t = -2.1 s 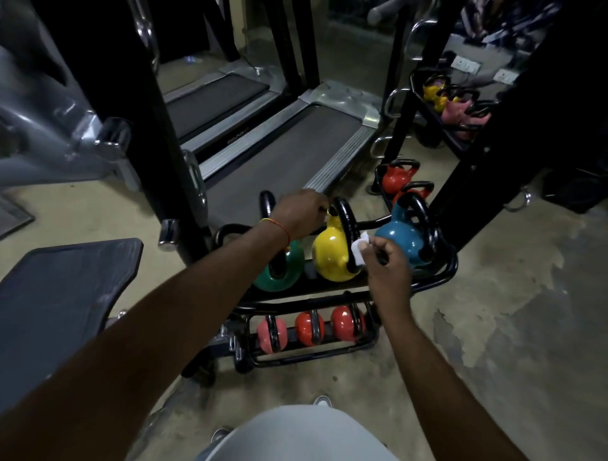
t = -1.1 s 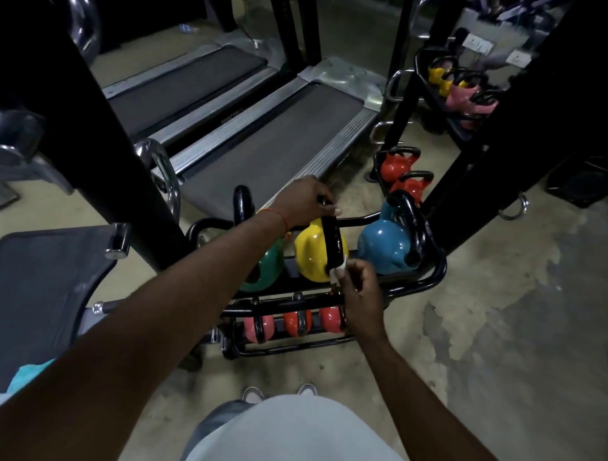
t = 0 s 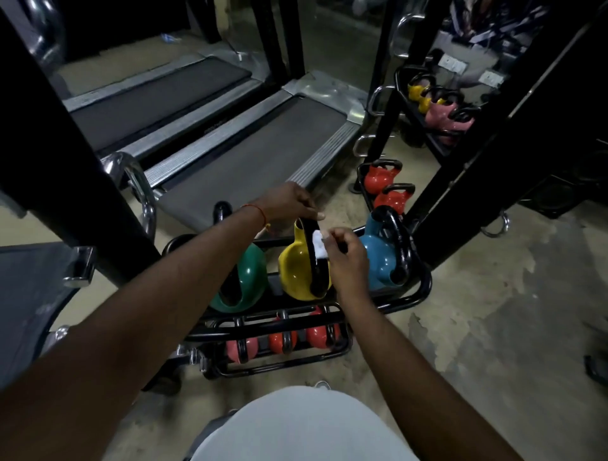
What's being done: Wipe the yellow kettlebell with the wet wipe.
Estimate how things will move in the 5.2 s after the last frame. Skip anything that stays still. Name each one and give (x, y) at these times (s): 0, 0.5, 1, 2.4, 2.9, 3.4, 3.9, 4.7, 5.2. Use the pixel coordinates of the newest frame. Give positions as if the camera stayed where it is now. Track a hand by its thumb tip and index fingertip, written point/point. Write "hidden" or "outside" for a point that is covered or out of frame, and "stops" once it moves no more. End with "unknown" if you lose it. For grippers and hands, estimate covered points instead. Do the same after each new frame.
white wet wipe: (320, 245) (314, 239) (314, 225) (309, 208) (312, 209) (315, 210) (301, 210) (300, 220) (326, 230)
left hand: (323, 216)/(314, 215) (308, 208)/(307, 206) (311, 247)/(305, 233) (322, 266)/(323, 253) (323, 281)/(322, 250) (323, 276)/(323, 252) (320, 281)/(322, 251) (322, 279)/(324, 252) (302, 220)/(307, 214)
right hand: (324, 230)/(325, 237) (302, 238)/(304, 229) (315, 223)/(318, 225) (309, 210)/(310, 214) (291, 225)/(293, 216) (313, 219)/(310, 220) (301, 210)/(305, 210) (301, 221)/(304, 218) (323, 237)/(317, 232)

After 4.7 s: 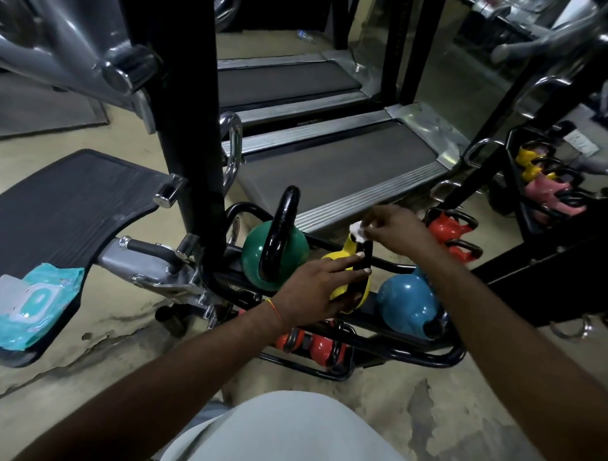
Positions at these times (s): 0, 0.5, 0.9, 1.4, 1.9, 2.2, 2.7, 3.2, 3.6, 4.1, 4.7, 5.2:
white wet wipe: (357, 231) (378, 251) (365, 252) (361, 256) (359, 266) (355, 259) (371, 270) (353, 275) (365, 272) (339, 297) (352, 271) (376, 246)
left hand: (356, 294)/(369, 269) (359, 232)/(366, 228) (359, 219)/(365, 221) (363, 228)/(367, 225) (364, 232)/(369, 230) (364, 233)/(368, 231) (364, 233)/(369, 231) (365, 239)/(369, 231) (362, 237)/(367, 232) (361, 237)/(367, 233) (362, 232)/(366, 229) (363, 229)/(364, 228)
right hand: (358, 232)/(361, 231) (372, 256)/(369, 249) (368, 249)/(371, 249) (363, 261)/(365, 257) (360, 265)/(365, 265) (348, 274)/(350, 267) (370, 270)/(357, 272) (348, 284)/(353, 276) (365, 271)/(364, 276) (339, 294)/(345, 286) (358, 259)/(364, 254) (368, 253)/(359, 251)

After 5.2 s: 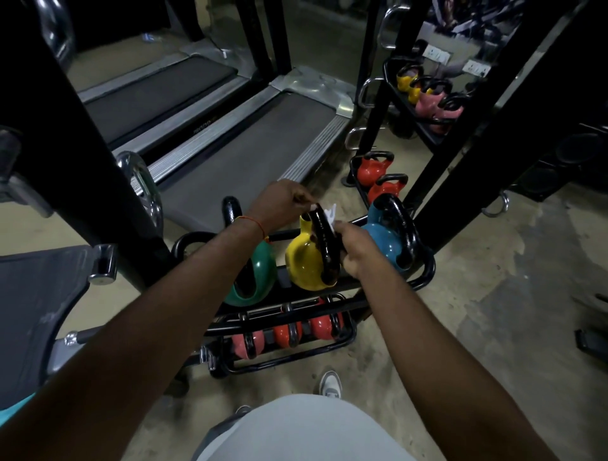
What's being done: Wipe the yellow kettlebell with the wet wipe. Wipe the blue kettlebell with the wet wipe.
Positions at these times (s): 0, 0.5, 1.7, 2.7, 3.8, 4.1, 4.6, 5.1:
white wet wipe: (330, 216) (324, 247) (338, 254) (341, 243) (397, 239) (418, 244) (433, 225) (414, 233)
left hand: (313, 207)/(313, 205) (319, 210)/(316, 204) (319, 211)/(314, 208) (318, 212)/(315, 206) (403, 229)/(402, 229) (417, 237)/(419, 227) (425, 221)/(422, 218) (406, 210)/(406, 202)
right hand: (327, 225)/(318, 227) (321, 250)/(322, 240) (335, 266)/(323, 254) (340, 243)/(333, 249) (399, 246)/(409, 229) (420, 245)/(428, 235) (438, 227)/(437, 214) (416, 242)/(417, 235)

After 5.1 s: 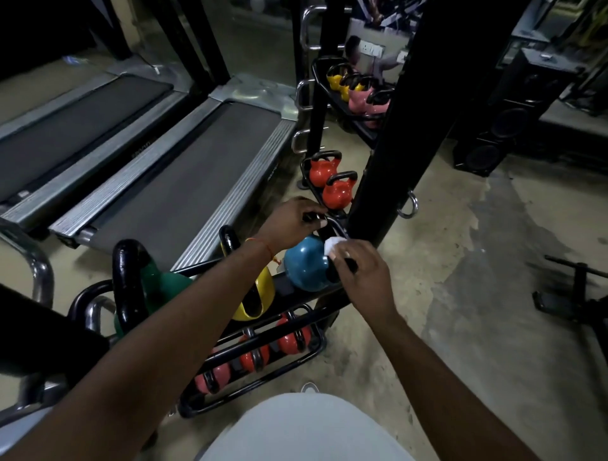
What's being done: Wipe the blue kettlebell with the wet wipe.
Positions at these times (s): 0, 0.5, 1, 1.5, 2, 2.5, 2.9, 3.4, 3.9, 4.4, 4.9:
white wet wipe: (333, 246) (330, 248) (339, 273) (344, 252) (326, 234) (323, 210) (316, 214) (301, 210) (298, 208) (303, 203) (324, 218)
left hand: (324, 222)/(325, 212) (324, 220)/(323, 211) (324, 220)/(322, 211) (322, 221)/(322, 211) (322, 210)/(319, 209) (302, 216)/(305, 207) (333, 271)/(333, 247) (335, 258)/(335, 243) (335, 245)/(332, 233) (336, 247)/(333, 233) (334, 257)/(331, 237)
right hand: (336, 255)/(337, 247) (327, 258)/(326, 252) (332, 279)/(339, 275) (343, 251)/(340, 247) (321, 234)/(320, 228) (324, 208)/(323, 211) (318, 214)/(315, 214) (303, 206)/(300, 207) (303, 202)/(303, 204) (307, 199)/(312, 202) (328, 216)/(323, 222)

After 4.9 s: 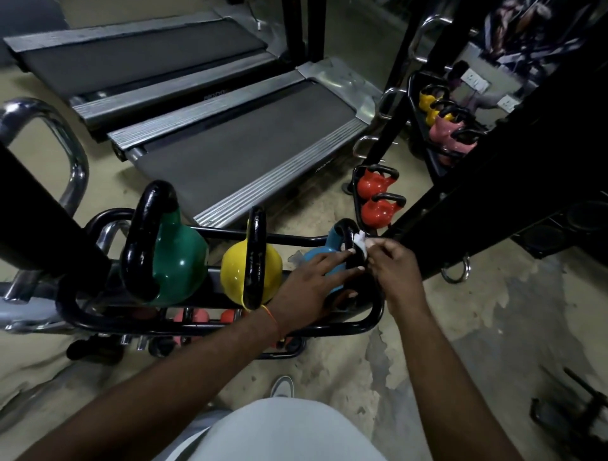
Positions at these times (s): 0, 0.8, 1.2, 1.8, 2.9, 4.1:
white wet wipe: (360, 242) (357, 236) (356, 233) (366, 241) (366, 261) (364, 277)
left hand: (354, 288)/(359, 265) (352, 305)/(363, 280) (346, 307)/(362, 278) (359, 220)/(357, 220) (357, 225)/(355, 223) (363, 237)/(363, 231)
right hand: (365, 242)/(357, 246) (337, 233)/(338, 222) (360, 236)/(357, 235) (362, 252)/(364, 248) (365, 264)/(356, 260) (366, 282)/(357, 279)

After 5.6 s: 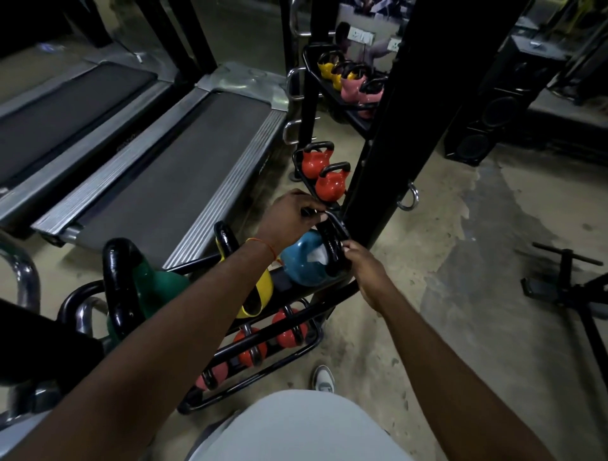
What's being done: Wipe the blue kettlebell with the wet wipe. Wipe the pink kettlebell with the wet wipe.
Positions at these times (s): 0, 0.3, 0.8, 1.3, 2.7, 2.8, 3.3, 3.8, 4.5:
white wet wipe: (320, 254) (320, 250) (343, 255) (328, 267) (334, 334) (335, 359) outside outside (211, 385)
left hand: (324, 218)/(323, 210) (325, 218)/(323, 209) (323, 217)/(322, 208) (325, 217)/(324, 208) (316, 344)/(318, 328) (313, 373)/(317, 360) outside outside (204, 393)/(196, 378)
right hand: (342, 252)/(330, 249) (341, 240)/(329, 236) (346, 263)/(343, 250) (329, 274)/(330, 267) (330, 342)/(336, 318) (329, 365)/(335, 342) outside/(261, 456) outside/(207, 459) (211, 392)/(213, 384)

